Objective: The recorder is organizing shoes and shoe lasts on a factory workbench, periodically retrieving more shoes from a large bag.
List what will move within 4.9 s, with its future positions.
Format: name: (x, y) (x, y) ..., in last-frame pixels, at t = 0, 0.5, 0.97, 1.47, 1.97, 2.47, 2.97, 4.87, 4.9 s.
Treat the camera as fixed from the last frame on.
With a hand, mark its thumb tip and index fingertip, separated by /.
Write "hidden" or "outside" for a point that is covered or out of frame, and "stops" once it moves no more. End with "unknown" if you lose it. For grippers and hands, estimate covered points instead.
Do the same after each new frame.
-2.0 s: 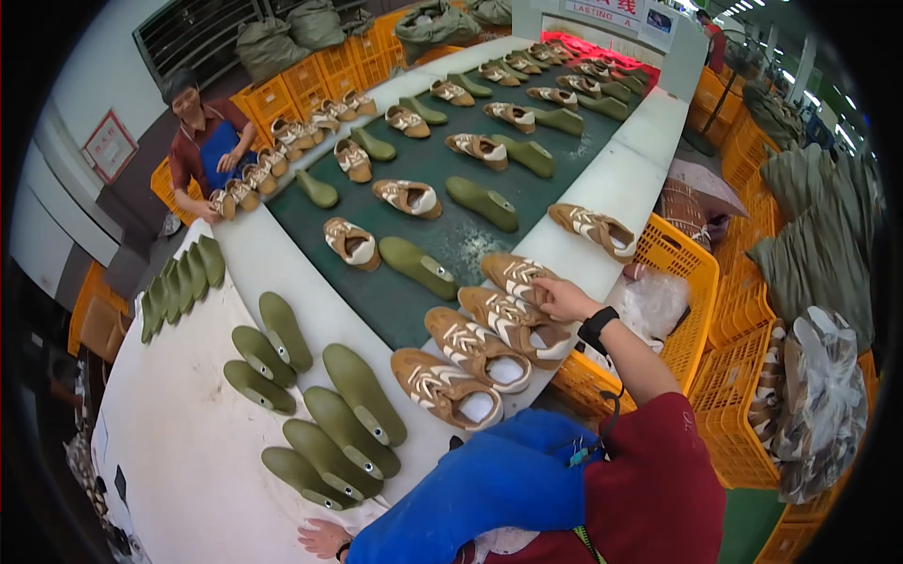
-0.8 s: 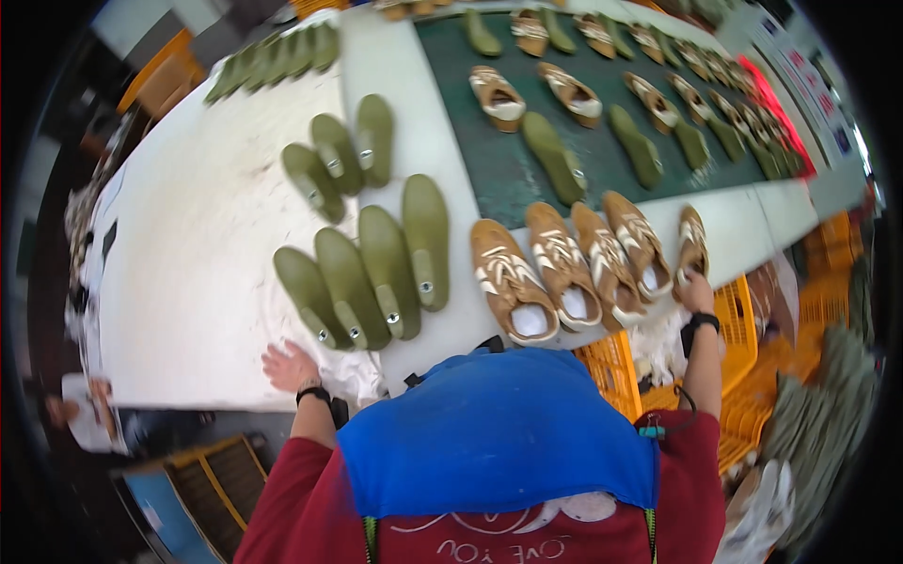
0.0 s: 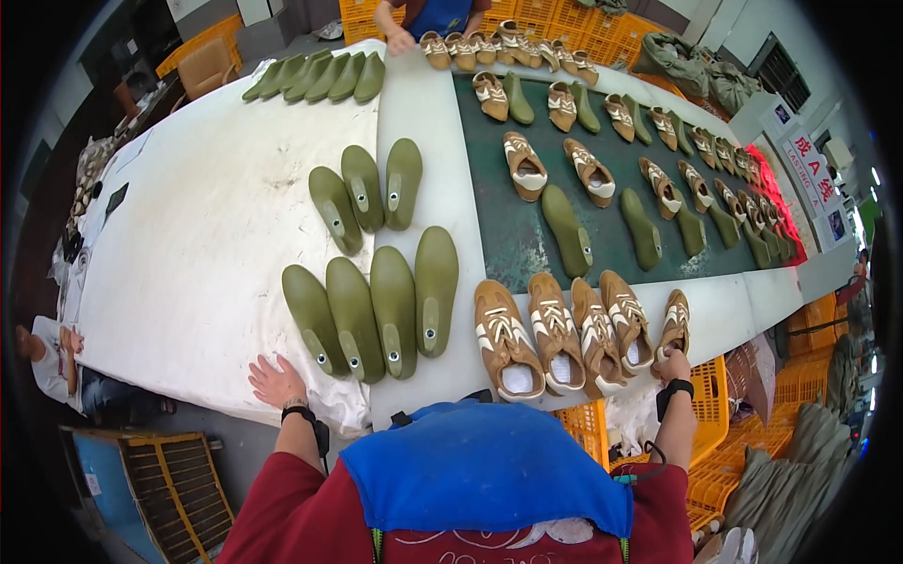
green plastic shoe last: (436, 289) (436, 289) (436, 289) (479, 216) (492, 227) (497, 231) (501, 230) (522, 230) (522, 230)
right hand: (658, 366)/(666, 353) (666, 365)/(673, 351) (437, 331)/(432, 306) (482, 239)/(482, 229) (498, 258)/(497, 248) (508, 260)/(507, 247) (516, 260)/(514, 245) (655, 365)/(674, 351) (654, 368)/(672, 357)

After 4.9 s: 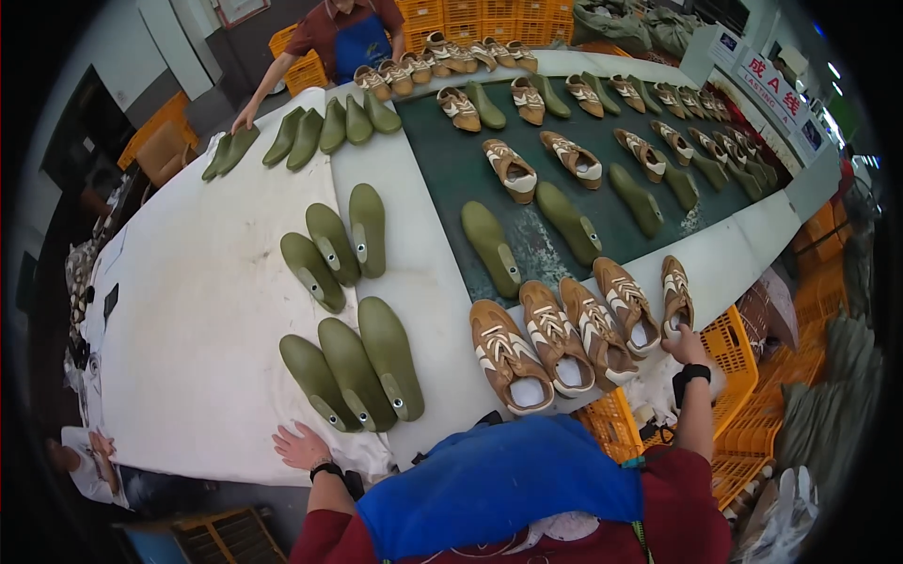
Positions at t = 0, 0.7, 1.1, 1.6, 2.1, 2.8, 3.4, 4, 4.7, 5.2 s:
brown sneaker with white stripes: (677, 295) (676, 295) (674, 293) (686, 273) (505, 257) (463, 206) (449, 202) stops
green plastic shoe last: (490, 247) (490, 247) (490, 247) (490, 247) (490, 247) (490, 247) (490, 247) (512, 238) (497, 232) (497, 215)
right hand: (666, 343)/(683, 327) (668, 330)/(684, 328) (668, 334)/(682, 327) (687, 303)/(707, 295) (548, 266)/(557, 252) (471, 226)/(484, 211) (460, 237)/(464, 224) (523, 259)/(533, 242) (486, 236)/(490, 221) (473, 223)/(477, 216)

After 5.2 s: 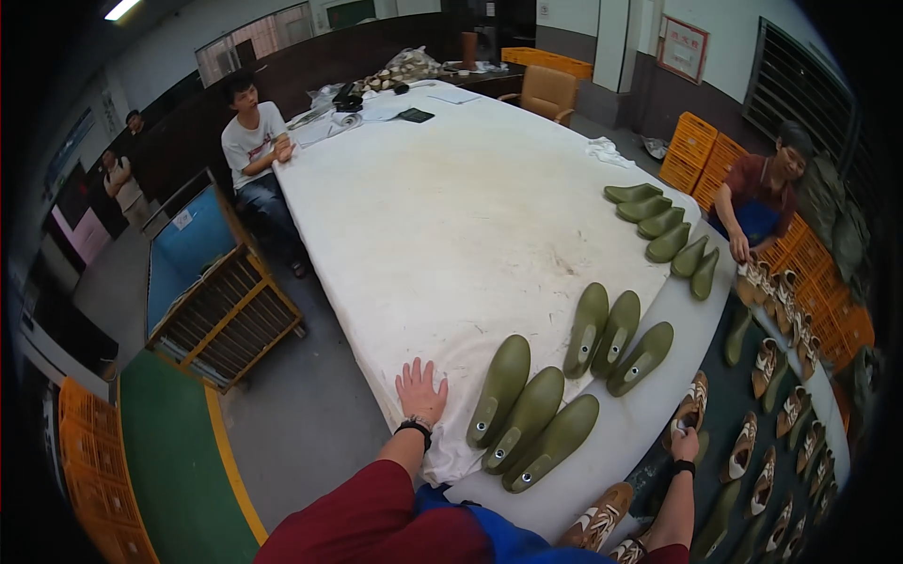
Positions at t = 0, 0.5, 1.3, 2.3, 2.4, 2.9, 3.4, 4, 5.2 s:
brown sneaker with white stripes: (690, 406) (689, 405) (698, 423) stops
green plastic shoe last: (700, 448) (700, 448) (687, 471) (695, 485) stops
left hand: (444, 382)/(430, 363) (434, 378)/(421, 359) (434, 371)/(420, 353) (442, 369)/(428, 351) (440, 370)/(426, 353) (447, 374)/(433, 355) (483, 384)/(498, 362) (523, 448)/(539, 433) (307, 543)/(307, 560)
right hand: (678, 430)/(684, 429) (673, 431)/(678, 425) (672, 490)/(695, 471) outside outside outside outside outside (258, 496)/(265, 500)

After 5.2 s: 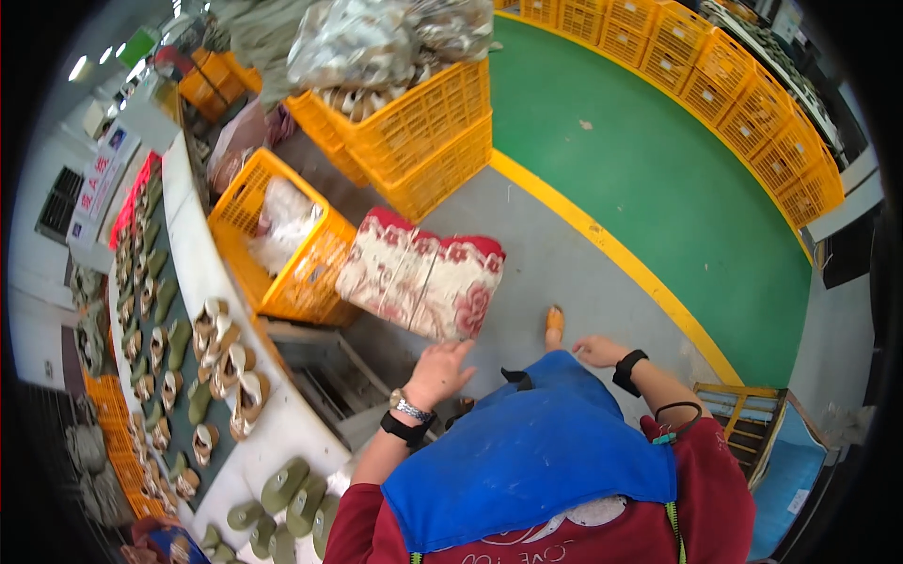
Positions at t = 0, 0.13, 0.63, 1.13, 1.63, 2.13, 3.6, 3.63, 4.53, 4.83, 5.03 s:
large gray-green woven sack of shoes: hidden hidden hidden hidden outside outside outside outside (274, 14) stops
left hand: (468, 368)/(465, 343) (497, 336)/(495, 313) (581, 182)/(578, 169) (584, 65)/(582, 57) (537, 11)/(532, 8) outside (251, 6)/(242, 7) (245, 4)/(236, 5) (224, 29)/(220, 36) (232, 28)/(230, 33) (225, 35)/(226, 39)
right hand: (582, 355)/(576, 352) (594, 342)/(584, 338) (633, 190)/(625, 187) (695, 244)/(697, 247) (626, 74)/(629, 76) outside outside outside (252, 17)/(252, 25) (246, 21)/(248, 28) (233, 19)/(234, 25)

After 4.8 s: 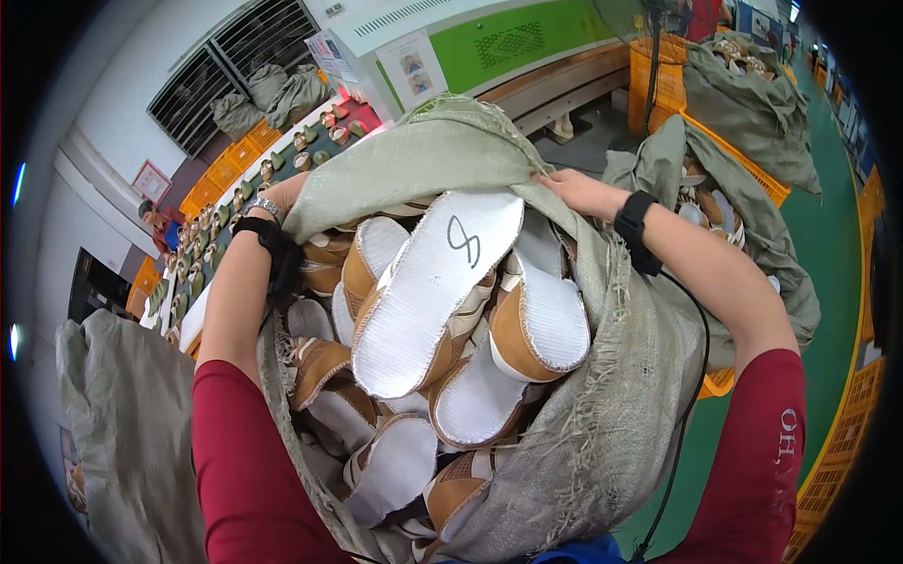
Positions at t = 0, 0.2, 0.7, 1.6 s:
large gray-green woven sack of shoes: (480, 345) (463, 328) (458, 355) (451, 435)
brown sneaker with white stripes: hidden (431, 171) (431, 171) (397, 112)
left hand: (341, 203)/(352, 199) (326, 197)/(336, 202) (290, 231)/(295, 224) (315, 361)/(267, 296)
right hand: (530, 176)/(529, 191) (509, 110)/(515, 129) (567, 224)/(559, 229) outside

